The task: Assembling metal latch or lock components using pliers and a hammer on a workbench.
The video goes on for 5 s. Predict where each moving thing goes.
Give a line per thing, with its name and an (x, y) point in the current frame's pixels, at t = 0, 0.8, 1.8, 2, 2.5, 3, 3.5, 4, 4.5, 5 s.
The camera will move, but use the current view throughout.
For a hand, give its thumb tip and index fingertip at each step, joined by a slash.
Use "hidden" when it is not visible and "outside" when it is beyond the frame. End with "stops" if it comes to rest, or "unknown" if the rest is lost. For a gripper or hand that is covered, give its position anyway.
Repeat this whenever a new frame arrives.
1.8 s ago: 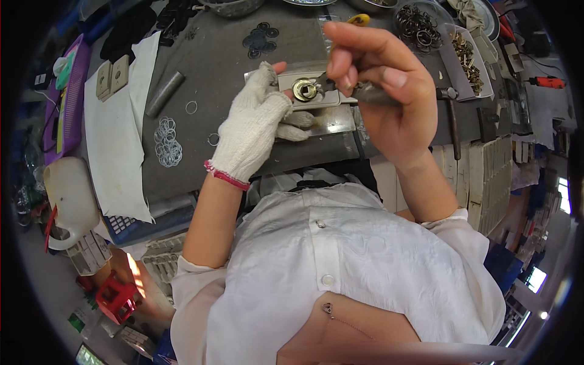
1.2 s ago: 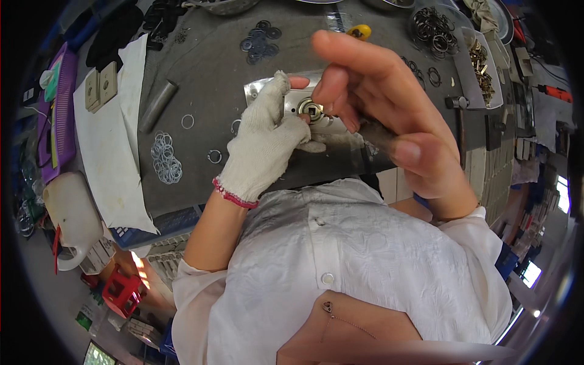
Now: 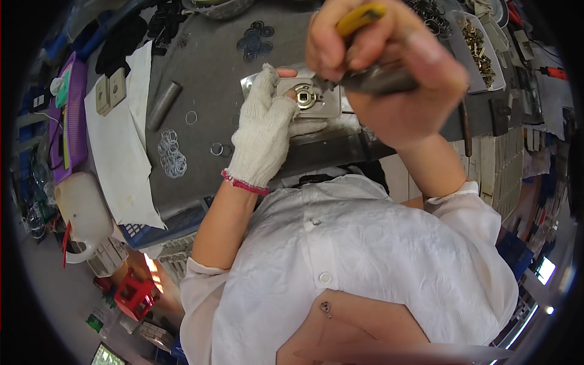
yellow-handled pliers: (354, 71) (320, 55) (345, 61) (341, 65) (425, 60) (331, 86) (426, 79) (346, 65) (202, 190) (227, 163)
beige lever handle with assembled backplate: (313, 98) (310, 96) (314, 96) (317, 96) (329, 99) (276, 138) (351, 129) (222, 142) (141, 254) (205, 286)
left hand: (291, 97)/(285, 67) (299, 100)/(292, 71) (310, 118)/(288, 77) (325, 123)/(303, 77) (326, 112)/(311, 73) (275, 72)/(236, 47) (311, 152)/(323, 112) (249, 155)/(212, 114) (181, 199)/(150, 203) (211, 279)/(209, 287)
right hand: (449, 41)/(373, 56) (359, 15)/(343, 46) (417, 20)/(355, 18) (371, 33)/(325, 37) (387, 39)/(390, 39) (290, 67)/(329, 73) (401, 63)/(372, 71) (320, 58)/(321, 79) (204, 214)/(186, 192) (230, 182)/(218, 167)

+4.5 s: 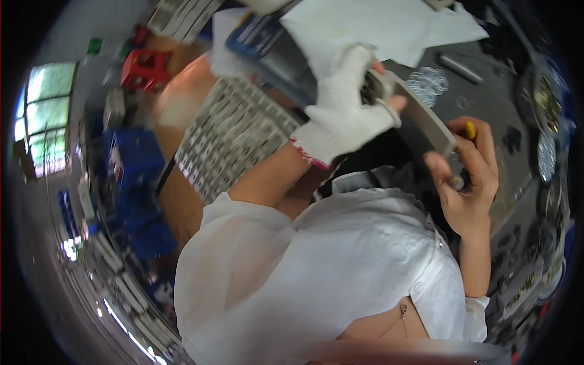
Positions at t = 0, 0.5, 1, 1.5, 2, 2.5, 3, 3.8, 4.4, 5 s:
yellow-handled pliers: (463, 160) (461, 161) (460, 168) (455, 171) (434, 174) (504, 267) (513, 259) (512, 223) (505, 233) (504, 230)
beige lever handle with assembled backplate: (406, 102) (217, 144) hidden hidden hidden hidden hidden hidden hidden hidden
beige lever handle: hidden hidden hidden (249, 112) (205, 75) (503, 181) (488, 207) (499, 209) (492, 204) (496, 202)
thin dark washer: hidden hidden hidden hidden hidden hidden (509, 248) (500, 206) (491, 191) (494, 193)
left hand: (397, 111)/(375, 70) (228, 146)/(213, 147) (247, 135)/(231, 136) (253, 112)/(243, 117) (209, 83)/(205, 71) (500, 168)/(494, 160) (476, 181)/(493, 192) (488, 205)/(506, 189) (487, 194)/(498, 183) (490, 201)/(499, 189)
right hand: (426, 158)/(444, 135) (438, 164)/(442, 146) (438, 171)/(444, 156) (427, 175)/(436, 157) (415, 178)/(431, 159) (500, 249)/(504, 244) (505, 253)/(511, 249) (506, 210)/(498, 209) (498, 219)/(499, 211) (493, 219)/(497, 211)

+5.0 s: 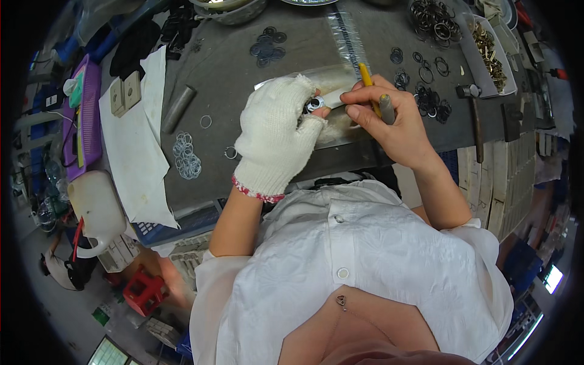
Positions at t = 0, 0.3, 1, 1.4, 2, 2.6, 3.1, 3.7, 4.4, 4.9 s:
yellow-handled pliers: (377, 96) (371, 97) (373, 102) (375, 100) (337, 98) (346, 93) (478, 84) (462, 97) (446, 122) (428, 109)
beige lever handle: (332, 100) (337, 96) (338, 105) (341, 106) (337, 104) (340, 102) (371, 106) stops
beige rectangular backplate: (117, 96) (117, 96) (117, 96) (117, 96) (117, 96) (120, 87) (118, 93) (305, 149) (392, 146) (341, 153)
left hand: (323, 113)/(312, 94) (322, 114)/(314, 96) (313, 126)/(312, 102) (316, 124)/(318, 98) (236, 155)/(219, 128) (142, 87)/(122, 82) (132, 100)/(118, 97) (300, 189)/(301, 109) (399, 156)/(381, 123) (337, 161)/(314, 101)
right hand: (351, 113)/(345, 101) (361, 116)/(362, 94) (363, 121)/(367, 104) (364, 119)/(369, 100) (344, 116)/(333, 91) (337, 117)/(333, 75) (509, 73)/(495, 53) (486, 78)/(465, 66) (494, 121)/(475, 92) (451, 87)/(419, 68)

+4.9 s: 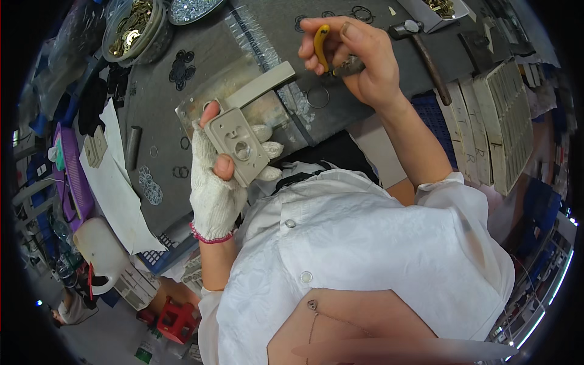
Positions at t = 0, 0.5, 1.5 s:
yellow-handled pliers: (330, 62) (342, 56) (175, 172)
beige rectangular backplate: (237, 147) (244, 128) (240, 147)
dark coil spring: (318, 97) (280, 127) (230, 164)
left hand: (228, 157)/(221, 104) (216, 129)/(225, 86) (259, 156)/(248, 113)
right hand: (346, 26)/(302, 25) outside (178, 221)/(138, 110)

